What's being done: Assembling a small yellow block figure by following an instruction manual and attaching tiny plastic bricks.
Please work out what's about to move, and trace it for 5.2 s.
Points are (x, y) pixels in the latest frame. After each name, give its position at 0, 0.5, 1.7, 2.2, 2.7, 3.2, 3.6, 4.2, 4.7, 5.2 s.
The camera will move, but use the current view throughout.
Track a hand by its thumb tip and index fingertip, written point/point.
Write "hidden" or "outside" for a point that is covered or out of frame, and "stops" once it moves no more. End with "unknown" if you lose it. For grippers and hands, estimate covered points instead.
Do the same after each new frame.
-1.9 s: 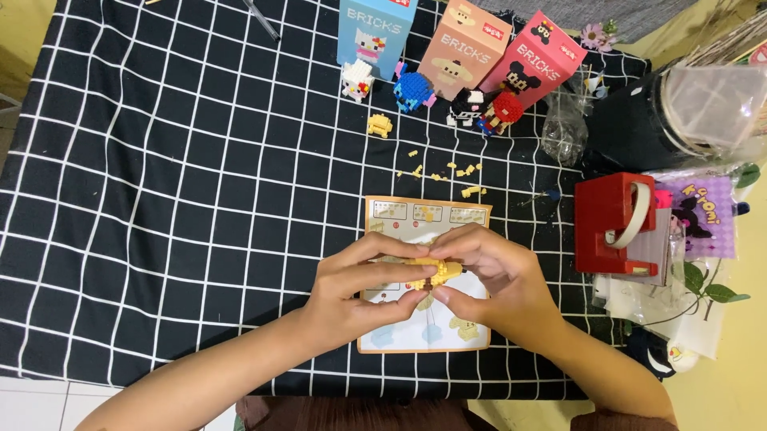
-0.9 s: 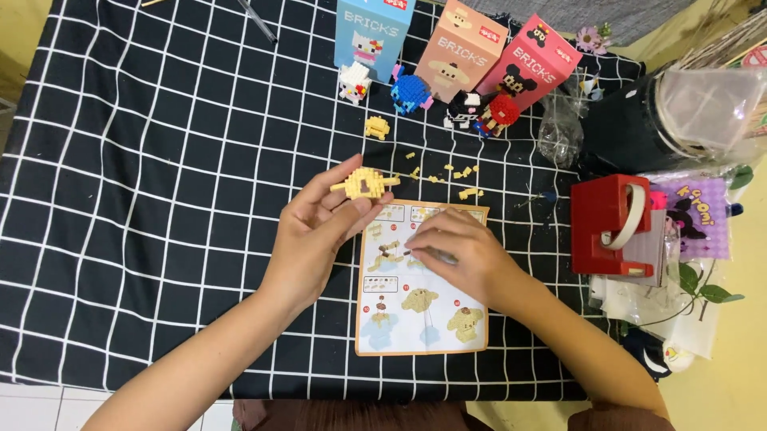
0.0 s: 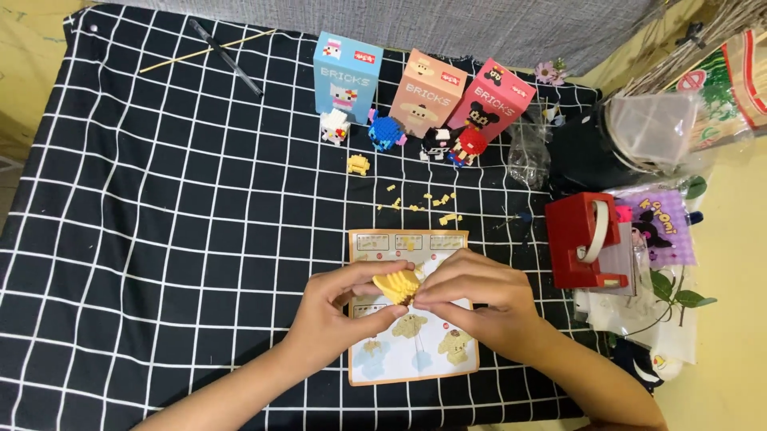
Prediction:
yellow block figure head: (398, 285) (400, 287) (402, 290) (401, 294) (404, 306) (405, 310) (405, 306) (358, 232) (368, 237) (369, 232)
left hand: (404, 312)/(406, 266) (405, 312)/(408, 268) (404, 317)/(408, 272) (398, 307)/(406, 287) (401, 319)/(415, 291) (402, 319)/(415, 300) (406, 320)/(420, 290) (362, 251)/(355, 216) (364, 256)/(362, 227) (360, 251)/(360, 224)
right hand: (415, 313)/(416, 301) (419, 307)/(414, 299) (419, 309)/(418, 292) (432, 295)/(420, 267) (423, 320)/(414, 304) (427, 320)/(415, 310) (430, 323)/(420, 308) (398, 284)/(392, 286) (377, 284)/(377, 285) (390, 300)/(388, 297)

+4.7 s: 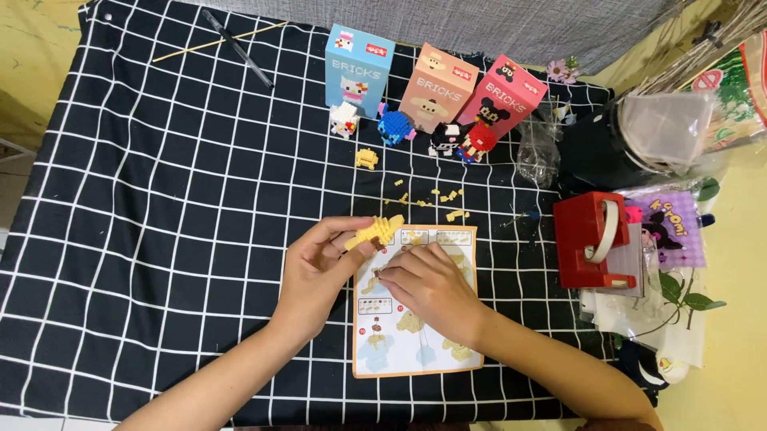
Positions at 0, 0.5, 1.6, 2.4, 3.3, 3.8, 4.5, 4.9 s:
yellow block figure head: (376, 231) (377, 226) (377, 231) (379, 230) (402, 267) (404, 268) stops
tiny brown brick: (378, 274) (389, 287) hidden hidden (413, 279) stops
left hand: (372, 249)/(370, 221) (368, 244)/(368, 218) (375, 250)/(374, 215) (378, 254)/(376, 220) (403, 293)/(399, 255) (404, 293)/(400, 255) stops
right hand: (383, 278)/(383, 280) (395, 296)/(393, 293) (398, 290)/(401, 288) (402, 293)/(406, 296) (427, 286)/(420, 275) (432, 283)/(421, 279) (433, 288)/(423, 280) (441, 294)/(425, 281)

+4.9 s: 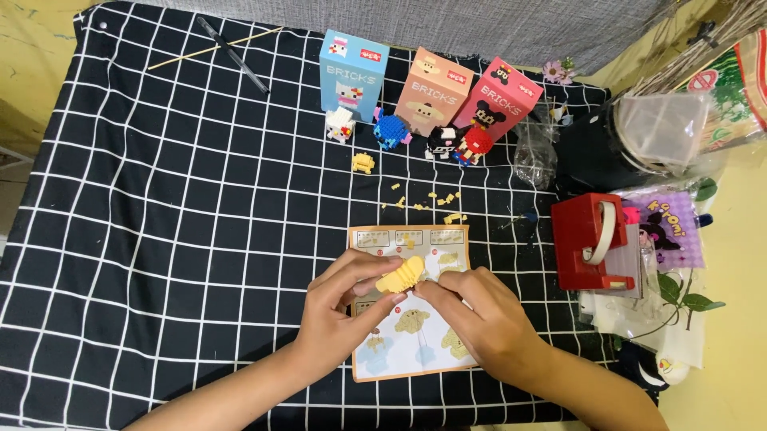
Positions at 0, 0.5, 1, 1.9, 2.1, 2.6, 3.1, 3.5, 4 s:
yellow block figure head: (401, 277) (407, 283) (403, 291) (405, 274) (407, 280) (396, 262) (403, 281) (387, 265) (347, 227)
tiny brown brick: (411, 290) hidden hidden hidden hidden (399, 276) (404, 291) (388, 271) (344, 225)
left hand: (400, 299)/(399, 264) (404, 305)/(403, 267) (403, 310)/(408, 272) (399, 289)/(402, 268) (401, 294)/(404, 275) (390, 278)/(386, 264) (398, 289)/(396, 273) (384, 275)/(386, 241) (335, 233)/(345, 213)
right hand: (436, 299)/(421, 286) (419, 304)/(430, 254) (417, 308)/(411, 280) (408, 288)/(394, 262) (407, 291)/(396, 269) (411, 284)/(402, 234) (407, 295)/(392, 253) (417, 267)/(403, 223) (417, 257)/(409, 255)

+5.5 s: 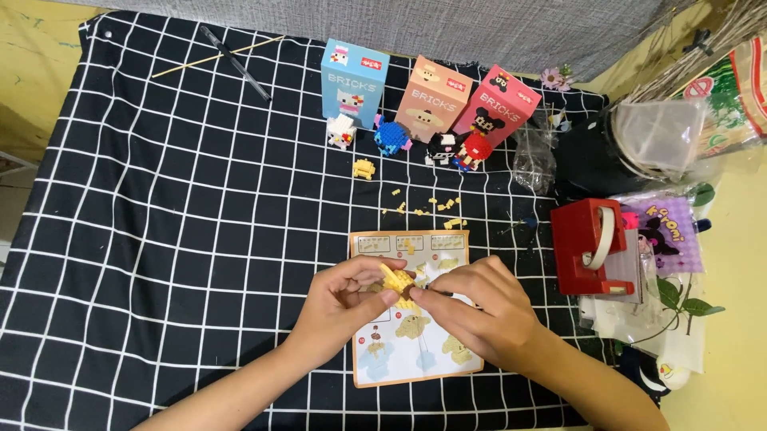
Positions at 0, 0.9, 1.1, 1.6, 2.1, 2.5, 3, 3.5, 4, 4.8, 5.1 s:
yellow block figure head: (399, 286) (398, 284) (397, 285) (398, 284) (402, 293) (405, 296) (404, 285) (400, 279) (394, 286) (393, 288) (396, 260)
tiny brown brick: (407, 291) (408, 298) (407, 299) (408, 298) (413, 305) (416, 307) (411, 294) (405, 291) hidden hidden hidden
left hand: (396, 296)/(399, 279) (405, 308)/(405, 259) (405, 309)/(404, 259) (404, 311)/(401, 255) (407, 320)/(404, 262) (408, 323)/(402, 260) (406, 304)/(394, 269) (402, 301)/(395, 249) (392, 305)/(388, 240) (392, 308)/(388, 253) (390, 280)/(383, 234)
right hand: (421, 299)/(417, 291) (412, 313)/(413, 298) (411, 311)/(413, 298) (411, 308)/(414, 289) (418, 311)/(410, 277) (418, 312)/(407, 277) (417, 294)/(401, 268) (406, 297)/(401, 269) (398, 303)/(399, 283) (400, 305)/(399, 285) (403, 281)/(399, 254)

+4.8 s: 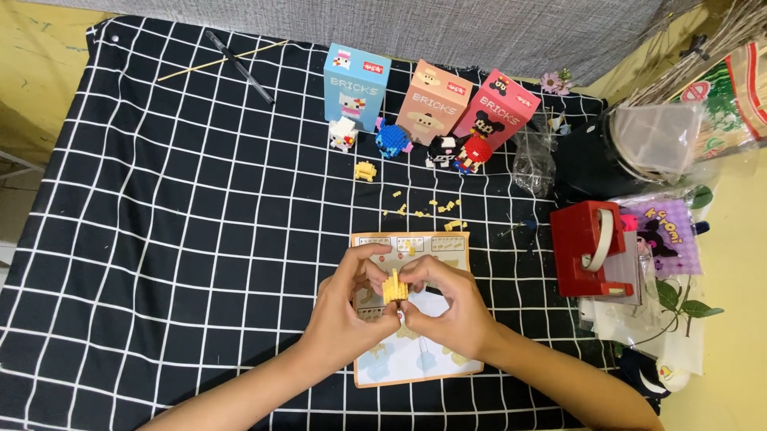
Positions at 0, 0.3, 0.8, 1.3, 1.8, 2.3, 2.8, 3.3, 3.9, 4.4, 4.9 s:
yellow block figure head: (394, 289) (397, 260) (392, 267) (396, 276) (381, 260) (382, 260) (383, 260) (394, 290) (398, 294) (406, 302) (407, 302)
tiny brown brick: hidden hidden (392, 267) (401, 275) (386, 260) (382, 253) (391, 261) hidden hidden hidden hidden
tiny brown stud brick: hidden hidden hidden hidden hidden hidden (429, 256) (413, 289) (416, 296) (423, 305) (421, 306)
left hand: (393, 308)/(389, 254) (391, 280)/(384, 235) (386, 264)/(397, 240) (394, 295)/(397, 258) (385, 278)/(384, 241) (384, 278)/(380, 243) (389, 279)/(386, 241) (407, 314)/(398, 275) (409, 319)/(403, 277) (411, 328)/(408, 284) (409, 328)/(408, 290)
right hand: (401, 305)/(400, 286) (404, 281)/(400, 255) (410, 272)/(401, 258) (421, 273)/(416, 270) (421, 270)/(409, 260) (410, 280)/(400, 279) (437, 261)/(424, 257) (420, 297)/(414, 287) (423, 303)/(419, 295) (428, 314)/(423, 298) (425, 311)/(421, 301)

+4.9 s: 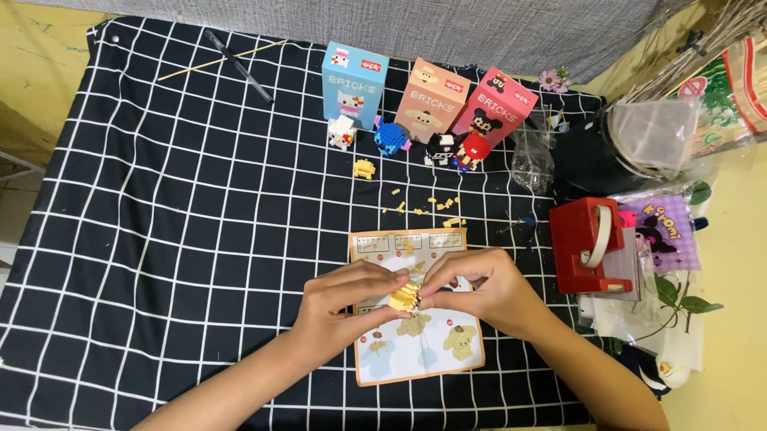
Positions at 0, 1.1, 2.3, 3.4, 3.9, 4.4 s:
yellow block figure head: (405, 297) (395, 269) (457, 248) (457, 239) (415, 271) (412, 283)
tiny brown brick: hidden (395, 260) (464, 239) (464, 232) (419, 262) (413, 272)
tiny brown stud brick: (419, 300) (394, 256) (464, 234) (464, 228) (419, 257) (413, 268)
left hand: (407, 322)/(406, 285) (399, 280)/(396, 254) (367, 308)/(365, 256) (371, 286)/(374, 230) (397, 290)/(395, 252) (400, 293)/(404, 270)
right hand: (423, 306)/(419, 296) (417, 281)/(399, 254) (447, 251)/(464, 231) (452, 240)/(463, 226) (422, 274)/(419, 256) (414, 290)/(415, 265)

